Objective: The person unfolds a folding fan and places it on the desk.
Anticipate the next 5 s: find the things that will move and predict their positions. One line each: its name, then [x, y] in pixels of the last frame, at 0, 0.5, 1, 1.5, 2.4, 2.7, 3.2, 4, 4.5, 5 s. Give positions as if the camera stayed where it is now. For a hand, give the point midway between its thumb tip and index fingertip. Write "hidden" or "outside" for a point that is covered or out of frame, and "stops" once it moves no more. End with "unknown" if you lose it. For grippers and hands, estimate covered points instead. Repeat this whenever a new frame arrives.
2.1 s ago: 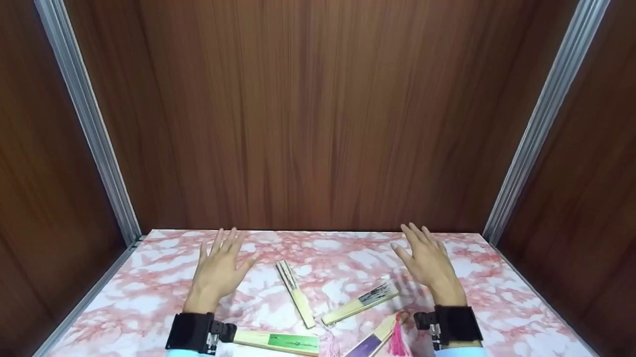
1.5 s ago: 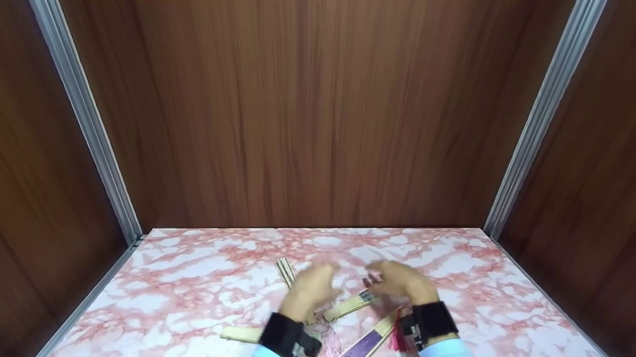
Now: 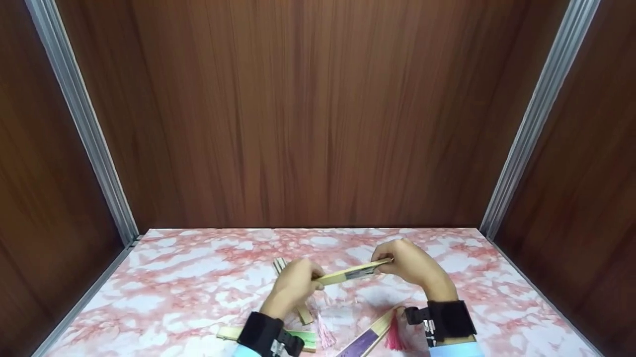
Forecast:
white folding fan with birds and blossoms: [352, 272] [346, 254] [342, 231] [338, 233] [336, 235] [335, 232] [331, 220] [325, 209] [324, 204] [317, 199]
left hand: [331, 281] [333, 272] [344, 255] [340, 248] [337, 250] [334, 248] [326, 241] [313, 240] [312, 234] [301, 232]
right hand: [379, 266] [378, 228] [344, 238] [340, 242] [341, 243] [343, 241] [349, 237] [355, 229] stops

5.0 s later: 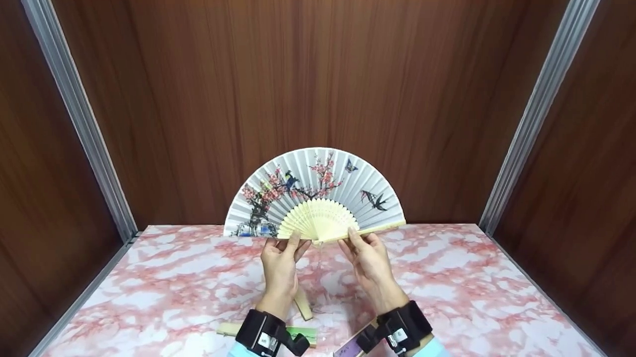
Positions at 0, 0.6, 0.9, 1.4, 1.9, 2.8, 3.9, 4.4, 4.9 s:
white folding fan with birds and blossoms: [316, 195] [318, 204] [316, 205] [315, 201] [334, 205] [394, 218] [443, 257] [454, 260] [455, 267]
left hand: [300, 229] [300, 224] [311, 226] [313, 227] [308, 212] [371, 215] [407, 260] [397, 277] [380, 265]
right hand: [356, 225] [355, 223] [357, 222] [351, 224] [332, 228] [392, 226] [432, 242] [436, 248] unknown

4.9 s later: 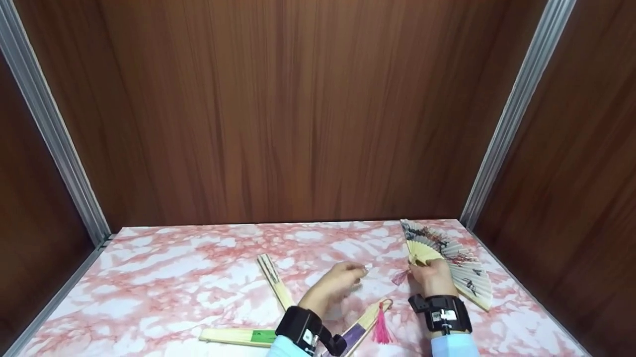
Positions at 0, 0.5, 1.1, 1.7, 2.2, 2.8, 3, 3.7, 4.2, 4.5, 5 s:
purple folding fan with pink tassel: [357, 332] [357, 332] [359, 338] [349, 320] [338, 299] [319, 234] [313, 236] [308, 234] [308, 236] [310, 235] [309, 225]
left hand: [371, 267] [346, 238] [349, 342] [338, 321] [321, 285] [313, 237] [312, 239] [313, 239] [311, 240] [311, 240] [306, 238]

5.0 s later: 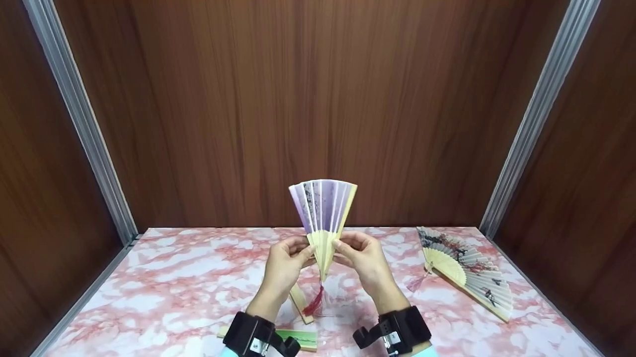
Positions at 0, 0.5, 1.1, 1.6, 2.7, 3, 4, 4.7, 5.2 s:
purple folding fan with pink tassel: [323, 225] [324, 217] [320, 209] [314, 198] [316, 201] [313, 199] [334, 209] [369, 275] [372, 280]
left hand: [320, 241] [314, 239] [307, 234] [294, 226] [316, 232] [309, 232] [303, 224] [342, 258] [344, 260]
right hand: [338, 237] [350, 234] [352, 232] [356, 228] [356, 228] [350, 227] [387, 245] [419, 284] [421, 292]

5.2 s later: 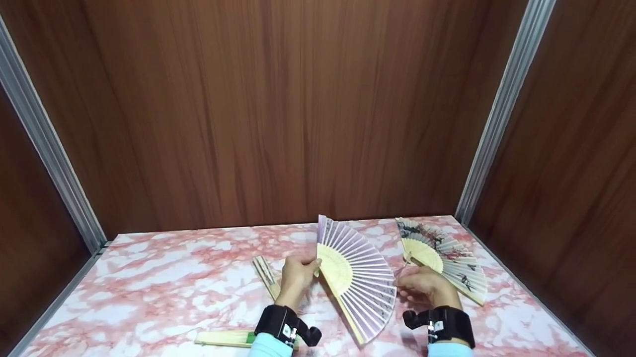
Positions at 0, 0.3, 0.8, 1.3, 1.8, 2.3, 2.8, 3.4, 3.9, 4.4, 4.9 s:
purple folding fan with pink tassel: [352, 274] [352, 276] [344, 264] [340, 262] [345, 266] stops
left hand: [324, 255] [324, 257] [318, 254] [319, 255] [324, 256] [323, 257] [323, 250] [303, 217] [269, 239] [276, 278] [276, 280]
right hand: [400, 282] [401, 282] [394, 281] [381, 287] [377, 302] [377, 302] [378, 299] [377, 232] [300, 253] [288, 297] [291, 306]

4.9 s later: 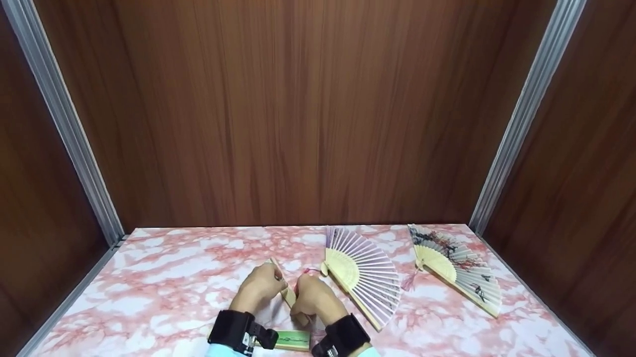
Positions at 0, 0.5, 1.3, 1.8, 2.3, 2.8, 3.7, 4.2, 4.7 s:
grey and white folding fan with red flowers: [285, 289] [292, 309] [304, 224] [313, 227] [313, 225] [315, 225] [314, 220] [312, 216] [312, 213]
left hand: [288, 281] [283, 291] [315, 242] [317, 236] [319, 236] [320, 236] [318, 233] [314, 232] [310, 230]
right hand: [303, 307] [311, 317] [311, 249] [318, 239] [321, 237] [323, 237] [325, 232] [326, 233] [331, 231]

